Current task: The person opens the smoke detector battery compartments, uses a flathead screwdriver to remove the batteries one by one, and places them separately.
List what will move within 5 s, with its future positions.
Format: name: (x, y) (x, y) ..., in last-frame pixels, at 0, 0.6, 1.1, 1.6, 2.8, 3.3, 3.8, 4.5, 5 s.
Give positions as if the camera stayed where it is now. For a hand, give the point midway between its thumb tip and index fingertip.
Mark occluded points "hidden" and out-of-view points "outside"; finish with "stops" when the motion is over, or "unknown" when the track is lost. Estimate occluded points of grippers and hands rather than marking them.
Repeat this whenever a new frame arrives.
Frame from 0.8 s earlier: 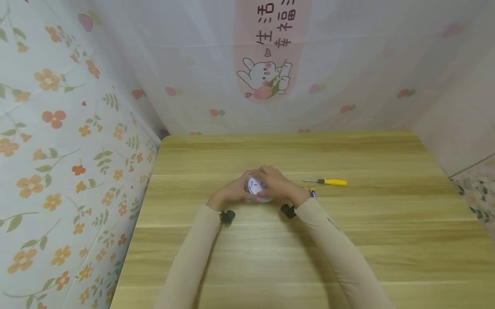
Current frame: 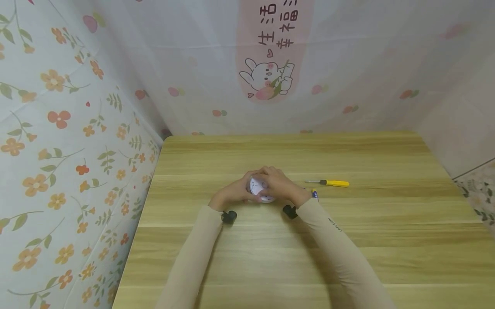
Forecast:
right hand: (258, 186) (260, 184) (269, 185) (274, 187) (275, 187) stops

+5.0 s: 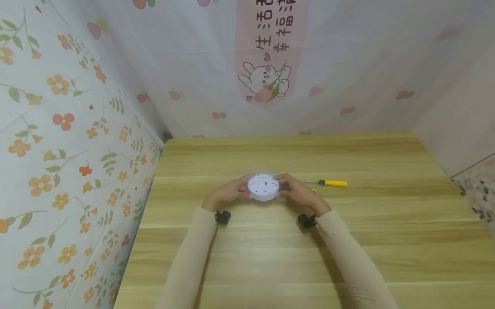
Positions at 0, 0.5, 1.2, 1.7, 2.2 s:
left hand: (257, 186) (257, 186) (254, 194) (256, 198) (256, 199)

